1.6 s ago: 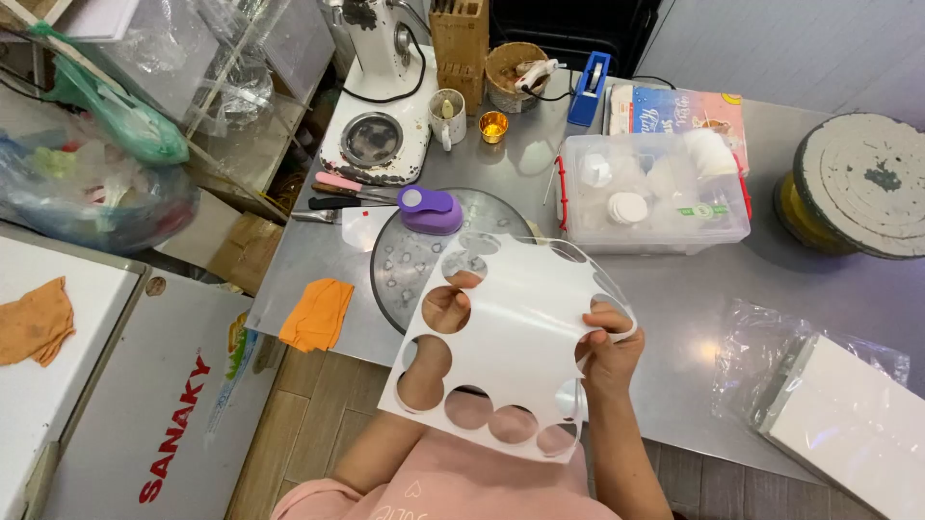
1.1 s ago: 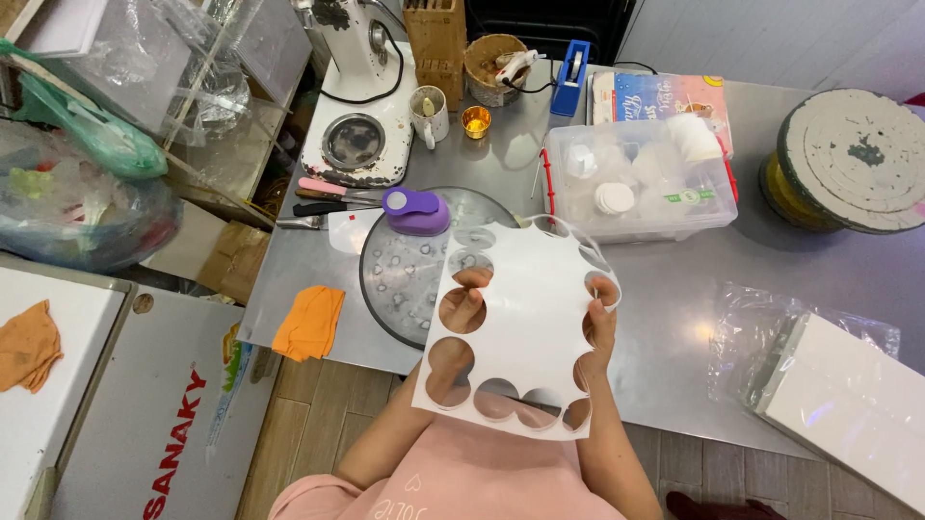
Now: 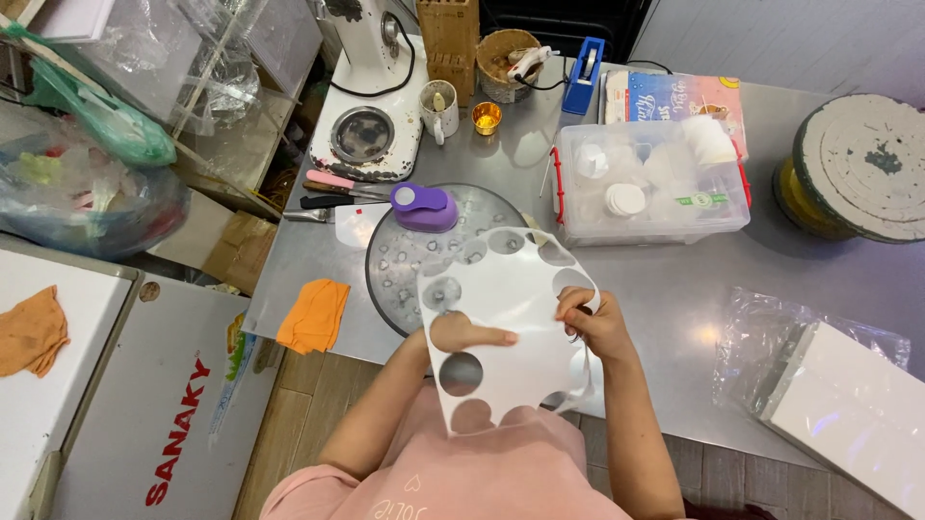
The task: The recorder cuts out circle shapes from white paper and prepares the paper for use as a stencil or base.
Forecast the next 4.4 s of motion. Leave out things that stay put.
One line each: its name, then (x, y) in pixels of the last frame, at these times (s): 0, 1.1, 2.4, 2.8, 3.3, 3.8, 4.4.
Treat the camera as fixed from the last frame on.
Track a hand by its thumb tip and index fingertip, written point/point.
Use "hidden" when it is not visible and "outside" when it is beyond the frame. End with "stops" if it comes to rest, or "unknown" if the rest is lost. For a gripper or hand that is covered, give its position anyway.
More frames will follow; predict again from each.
white paper sheet with punched circles: (509, 321) (348, 317) outside outside outside outside outside
metal scissors: hidden (553, 318) outside outside outside outside outside
left hand: (510, 339)/(498, 347) (380, 315)/(403, 325) outside outside outside outside outside
right hand: (566, 315)/(563, 319) (545, 336)/(566, 306) outside outside outside outside outside

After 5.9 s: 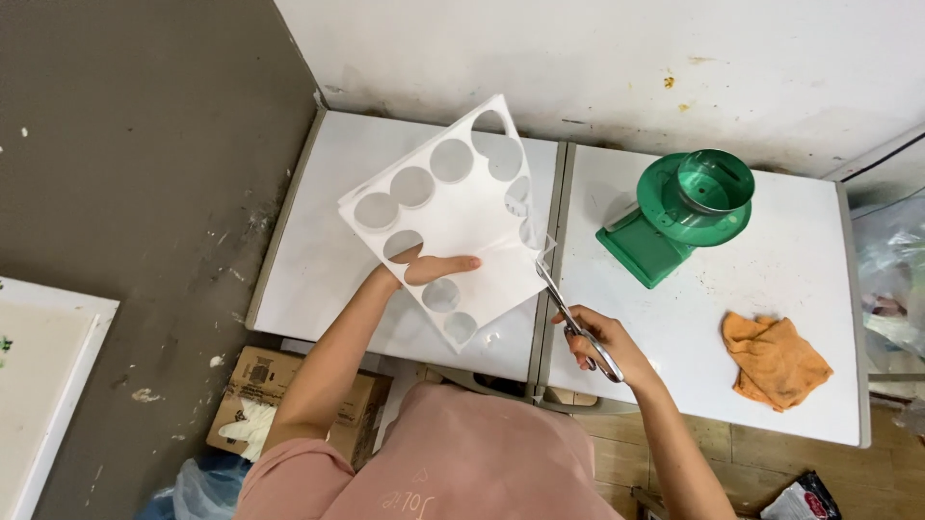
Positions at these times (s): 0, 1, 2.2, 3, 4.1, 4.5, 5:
white paper sheet with punched circles: (455, 227) (474, 233) (492, 261) (489, 278) (530, 223) (497, 218) (451, 248)
metal scissors: (567, 312) (558, 309) (554, 281) (545, 271) (609, 245) (567, 269) (550, 292)
left hand: (476, 265)/(476, 246) (488, 267)/(489, 250) (504, 296)/(505, 282) (493, 312)/(500, 292) (375, 228)/(380, 237) (512, 307)/(508, 317) (484, 253)/(487, 269)
right hand: (564, 342)/(555, 325) (539, 321)/(542, 309) (535, 295)/(536, 283) (531, 277)/(529, 270) (560, 236)/(595, 236) (522, 248)/(553, 254) (524, 296)/(534, 285)

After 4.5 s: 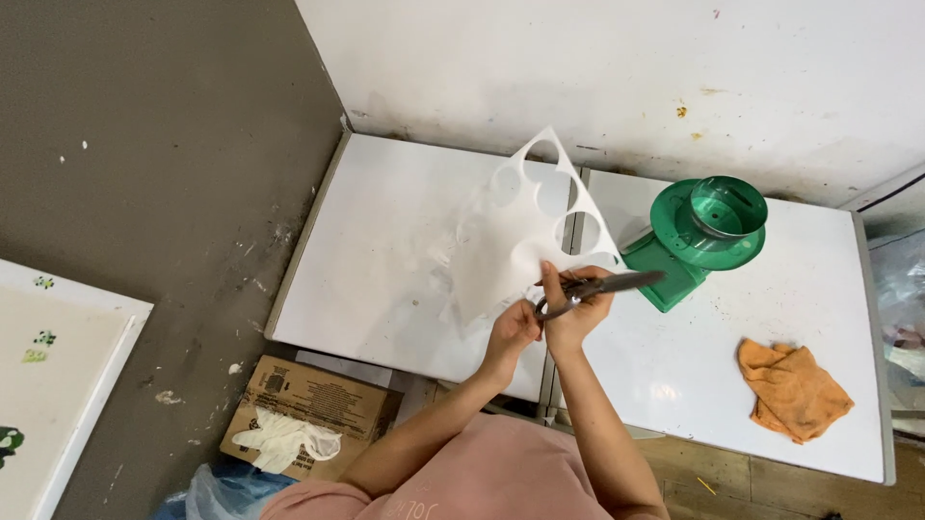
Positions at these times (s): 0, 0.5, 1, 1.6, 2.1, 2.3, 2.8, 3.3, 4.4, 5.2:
white paper sheet with punched circles: (523, 234) (477, 262) (490, 237) (488, 239) (484, 237) (490, 245) (501, 255) (494, 261) (501, 241) (509, 255)
metal scissors: (593, 287) (575, 309) (552, 346) (547, 326) (546, 316) (552, 307) (563, 297) (563, 289) (583, 324) (577, 320)
left hand: (535, 323)/(532, 333) (509, 268)/(511, 283) (522, 262)/(525, 266) (524, 261)/(527, 264) (524, 260)/(526, 264) (528, 268)/(532, 274) (538, 280)/(538, 291) (536, 289)/(533, 297) (503, 291)/(501, 272) (512, 305)/(513, 275)
right hand: (547, 265)/(579, 272) (548, 312)/(559, 301) (539, 354)/(539, 319) (528, 326)/(536, 299) (523, 326)/(532, 304) (534, 311)/(531, 306) (547, 304)/(548, 284) (546, 291)/(544, 286) (567, 339)/(557, 315) (560, 327)/(561, 321)

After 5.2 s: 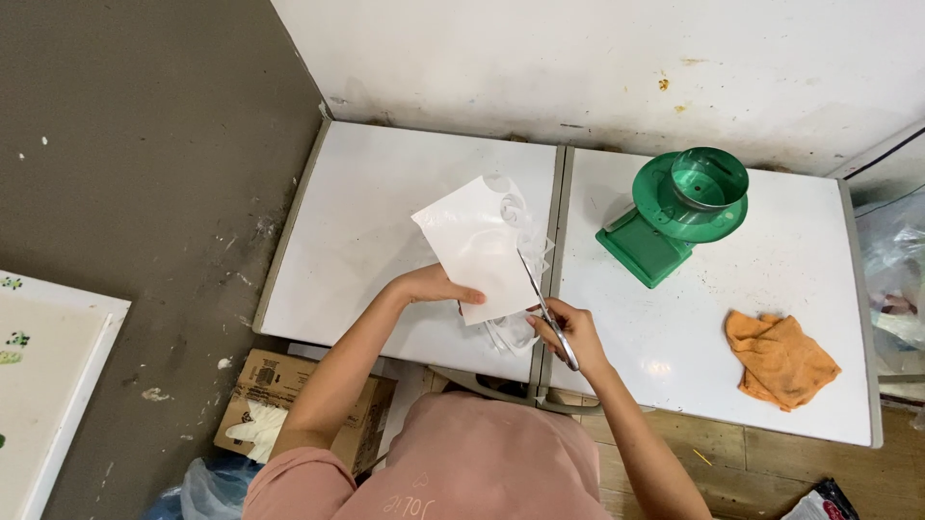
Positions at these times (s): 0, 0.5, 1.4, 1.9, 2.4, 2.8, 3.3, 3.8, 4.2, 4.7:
white paper sheet with punched circles: (477, 251) (492, 273) (497, 284) (496, 282) (497, 291) (498, 294) (494, 297) (446, 261) (656, 399) outside
metal scissors: (546, 312) (545, 308) (543, 305) (542, 305) (541, 301) (540, 299) (535, 297) (586, 320) (746, 419) outside
left hand: (481, 301)/(483, 272) (488, 324)/(497, 301) (487, 332)/(496, 294) (490, 259)/(490, 250) (498, 264)/(496, 257) (497, 266)/(496, 257) (496, 270)/(494, 262) (436, 244)/(431, 237) (676, 377)/(666, 356) outside
right hand: (529, 320)/(531, 314) (529, 315)/(527, 303) (531, 312)/(531, 296) (528, 311)/(530, 297) (530, 308)/(531, 294) (524, 305)/(526, 289) (520, 295)/(522, 285) (568, 327)/(577, 317) (696, 415)/(721, 411) outside

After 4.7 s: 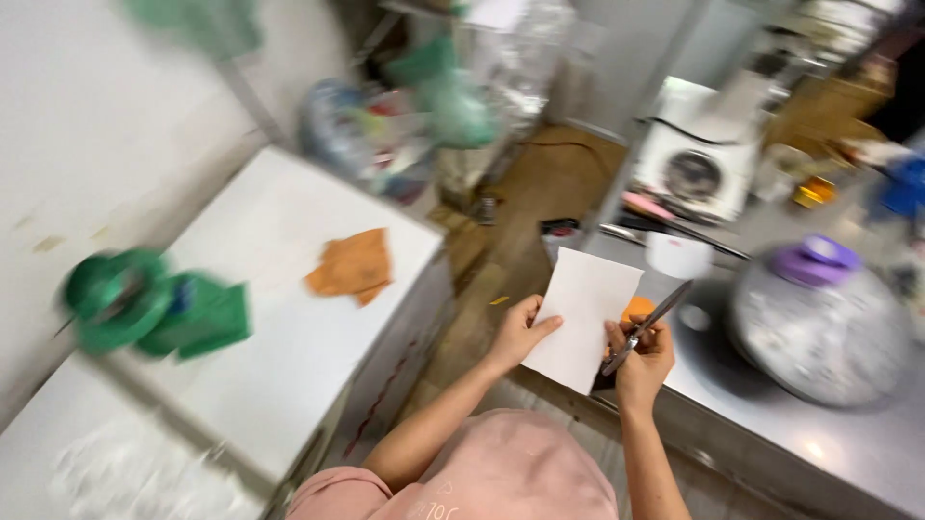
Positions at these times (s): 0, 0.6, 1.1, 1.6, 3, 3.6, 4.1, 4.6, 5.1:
white paper sheet with punched circles: (581, 319) (830, 361) (899, 391) outside (825, 325) (785, 312) (783, 319) (802, 319) (822, 290)
metal scissors: (642, 331) outside outside outside outside stops
purple circle paper punch: (817, 261) (817, 261) (817, 261) (817, 261) (835, 277) (792, 273) (789, 275) (807, 270) (820, 273)
left hand: (561, 322)/(558, 316) (807, 342)/(813, 327) (876, 376)/(873, 365) outside (868, 236)/(844, 226) (829, 231)/(807, 237) (818, 234)/(794, 243) (834, 233)/(814, 236) (846, 232)/(832, 221)
right hand: (610, 325)/(630, 320) outside outside outside (843, 329)/(828, 327) (802, 311)/(790, 314) (799, 320)/(786, 330) (829, 334)/(816, 329) (847, 304)/(854, 292)

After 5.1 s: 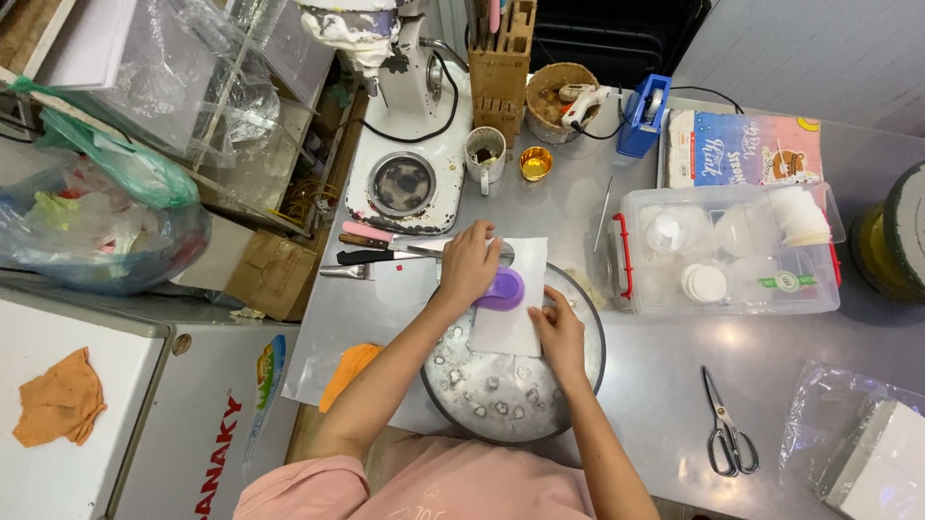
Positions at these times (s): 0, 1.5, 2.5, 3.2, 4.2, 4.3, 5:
white paper sheet with punched circles: (510, 299) (531, 268) (521, 256) (559, 309) (510, 328) (515, 334) (506, 316)
purple circle paper punch: (496, 287) (495, 289) (495, 286) (426, 439) (426, 439) (426, 439) (440, 394)
left hand: (499, 241)/(490, 228) (516, 242)/(491, 210) (496, 245)/(486, 218) (554, 323)/(552, 304) (488, 312)/(517, 299) (494, 318)/(523, 303) (457, 288)/(439, 264)
right hand: (530, 310)/(544, 288) (543, 286)/(565, 266) (539, 271)/(552, 255) (593, 318)/(587, 307) (526, 365)/(531, 357) (527, 366)/(528, 352) (521, 340)/(532, 353)

